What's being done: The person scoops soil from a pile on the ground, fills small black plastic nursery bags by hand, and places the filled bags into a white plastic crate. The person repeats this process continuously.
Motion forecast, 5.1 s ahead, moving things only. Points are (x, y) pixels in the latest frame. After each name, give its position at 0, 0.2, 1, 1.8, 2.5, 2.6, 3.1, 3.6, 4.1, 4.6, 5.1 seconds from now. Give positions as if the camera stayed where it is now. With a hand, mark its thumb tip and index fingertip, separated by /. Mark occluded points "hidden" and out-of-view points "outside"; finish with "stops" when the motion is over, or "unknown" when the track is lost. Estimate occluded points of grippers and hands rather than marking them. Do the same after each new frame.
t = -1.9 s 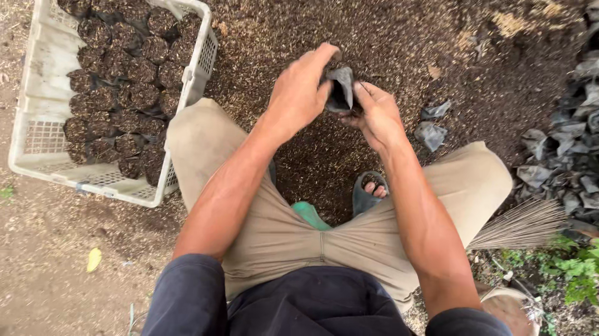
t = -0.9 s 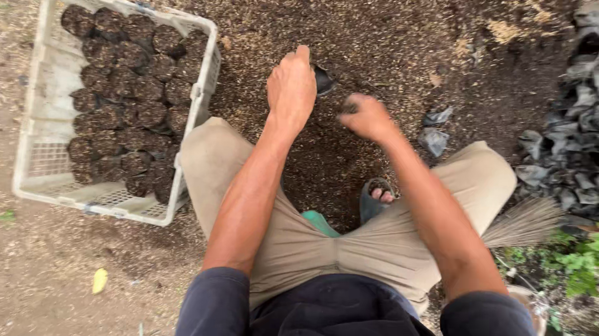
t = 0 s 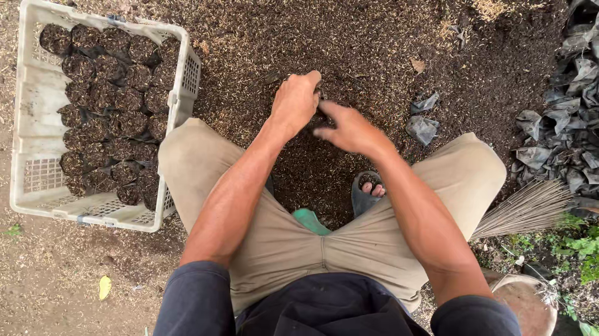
small black plastic nursery bag: (319, 101) (319, 90) (286, 72) (314, 81) (312, 64) (316, 72) (290, 65) (298, 66) (323, 72) (325, 73) (333, 80)
left hand: (314, 94)/(313, 88) (317, 84)/(313, 80) (258, 65)/(282, 56) (296, 65)/(313, 66) (297, 57)/(305, 54) (297, 56)/(301, 54) (261, 58)/(278, 48) (271, 59)/(280, 43) (300, 58)/(305, 47) (304, 62)/(313, 54) (321, 64)/(322, 47)
right hand: (315, 131)/(320, 98) (319, 114)/(317, 101) (355, 61)/(340, 67) (315, 91)/(315, 78) (313, 84)/(313, 70) (317, 75)/(317, 63) (330, 70)/(332, 72) (308, 164)/(300, 148) (346, 92)/(327, 56) (340, 89)/(313, 44) (345, 75)/(343, 66)

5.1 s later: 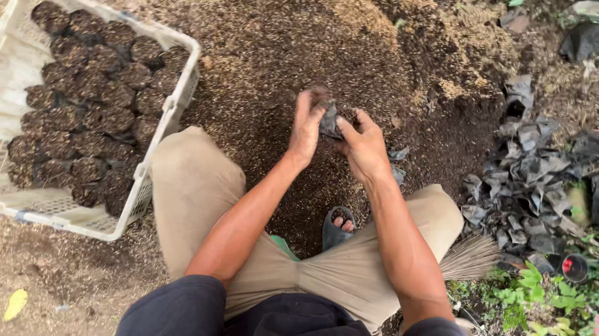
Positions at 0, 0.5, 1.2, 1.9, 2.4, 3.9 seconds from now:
small black plastic nursery bag: (329, 121) (339, 115) (333, 120) (311, 113) (287, 107) (324, 125)
left hand: (322, 106)/(324, 91) (327, 126)/(321, 114) (320, 133)/(316, 103) (293, 98)/(307, 98) (265, 87)/(286, 89) (303, 100)/(318, 113)
right hand: (341, 120)/(339, 111) (342, 128)/(348, 117) (340, 128)/(335, 113) (322, 107)/(319, 100) (262, 154)/(262, 136) (331, 126)/(335, 119)

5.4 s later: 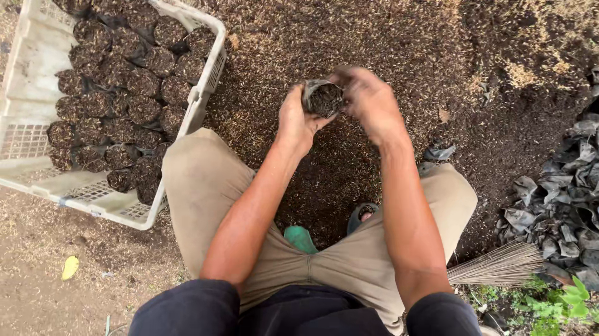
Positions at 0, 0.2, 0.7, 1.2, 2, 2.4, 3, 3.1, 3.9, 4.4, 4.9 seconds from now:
small black plastic nursery bag: (323, 98) (303, 100) (309, 93) (340, 98) (359, 117) (356, 109) (371, 117) (369, 114) (355, 112) (336, 90) (360, 107)
left hand: (297, 88)/(318, 87) (279, 88)/(297, 83) (283, 84)/(298, 81) (318, 95)/(332, 94) (361, 114)/(358, 99) (353, 108)/(354, 96) (362, 124)/(353, 110) (358, 127)/(353, 116) (358, 132)/(364, 88) (339, 110)/(338, 62) (353, 119)/(356, 79)
right hand: (354, 89)/(341, 73) (345, 76)/(346, 72) (344, 117)/(349, 99) (352, 129)/(356, 83) (370, 122)/(367, 104) (364, 120)/(358, 104) (376, 120)/(378, 97) (373, 120)/(377, 97) (384, 102)/(357, 92) (324, 154)/(320, 143) (385, 122)/(391, 75)

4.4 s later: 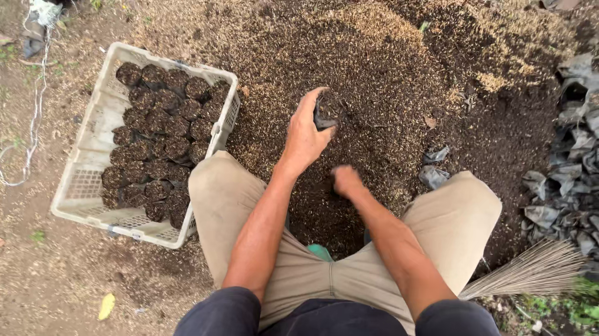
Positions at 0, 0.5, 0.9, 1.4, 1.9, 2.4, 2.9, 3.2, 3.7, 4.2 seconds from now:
small black plastic nursery bag: (327, 109) (350, 121) (342, 125) (359, 117) (272, 58) (157, 141) hidden hidden hidden hidden
small black plastic nursery bag: (433, 176) (433, 176) (433, 176) (433, 176) (433, 176) (433, 176) (433, 176) (433, 176) (413, 146) (409, 142)
left hand: (333, 125)/(324, 86) (348, 135)/(344, 101) (344, 141)/(344, 106) (365, 121)/(354, 115) (279, 66)/(263, 68) (172, 135)/(171, 147) (228, 85)/(209, 58) (385, 141)/(378, 113) (361, 146)/(351, 131) (351, 131)/(342, 121)
right hand: (334, 179)/(328, 170) (374, 130)/(368, 90) (363, 135)/(351, 101) (380, 110)/(366, 107) (395, 82)/(383, 76) (358, 117)/(356, 106) (323, 170)/(335, 152) (425, 161)/(440, 153) (401, 144)/(408, 142) (402, 149)/(406, 129)

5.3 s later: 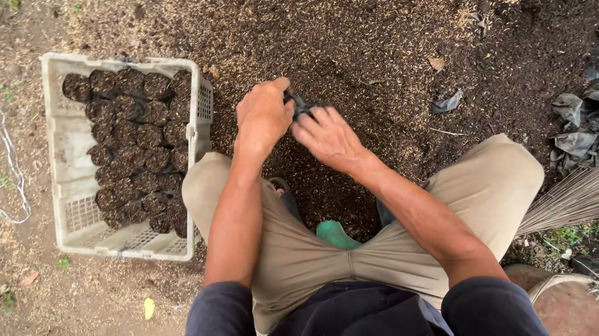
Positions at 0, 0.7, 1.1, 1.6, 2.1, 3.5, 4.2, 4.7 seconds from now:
small black plastic nursery bag: (299, 105) (265, 81) (262, 77) (271, 87) (304, 88) (328, 92) (304, 84) (320, 93)
left hand: (292, 102)/(286, 93) (249, 72)/(246, 76) (247, 66)/(246, 64) (267, 70)/(260, 63) (295, 77)/(290, 76) (302, 90)/(303, 82) (280, 79)/(277, 74) (301, 87)/(300, 85)
right hand: (306, 138)/(295, 126) (339, 124)/(326, 99) (301, 91)/(311, 54) (342, 128)/(324, 115) (331, 97)/(345, 76) (344, 86)/(338, 85) (314, 142)/(322, 113) (333, 104)/(331, 93)

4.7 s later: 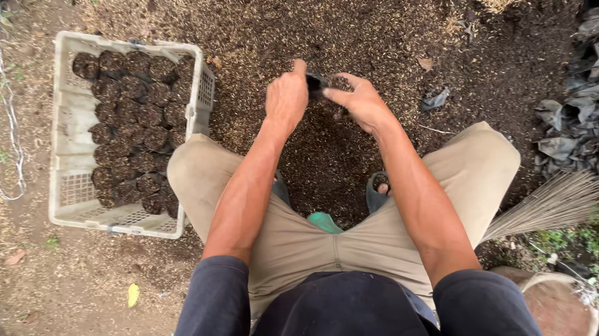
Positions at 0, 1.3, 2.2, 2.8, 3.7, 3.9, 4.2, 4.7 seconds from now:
small black plastic nursery bag: (315, 85) (336, 102) (339, 121) (331, 128) (327, 122) (336, 123) stops
left hand: (298, 79)/(298, 77) (320, 105)/(312, 99) (320, 123)/(322, 113) (330, 127)/(304, 124) (330, 126)/(312, 110) (330, 121)/(322, 120) (327, 121)/(318, 115) (329, 118)/(321, 115)
right hand: (327, 95)/(327, 87) (342, 113)/(352, 93) (342, 115)/(338, 105) (330, 151)/(351, 127) (347, 138)/(327, 117) (339, 115)/(354, 101) (338, 123)/(343, 119) (329, 163)/(333, 137)

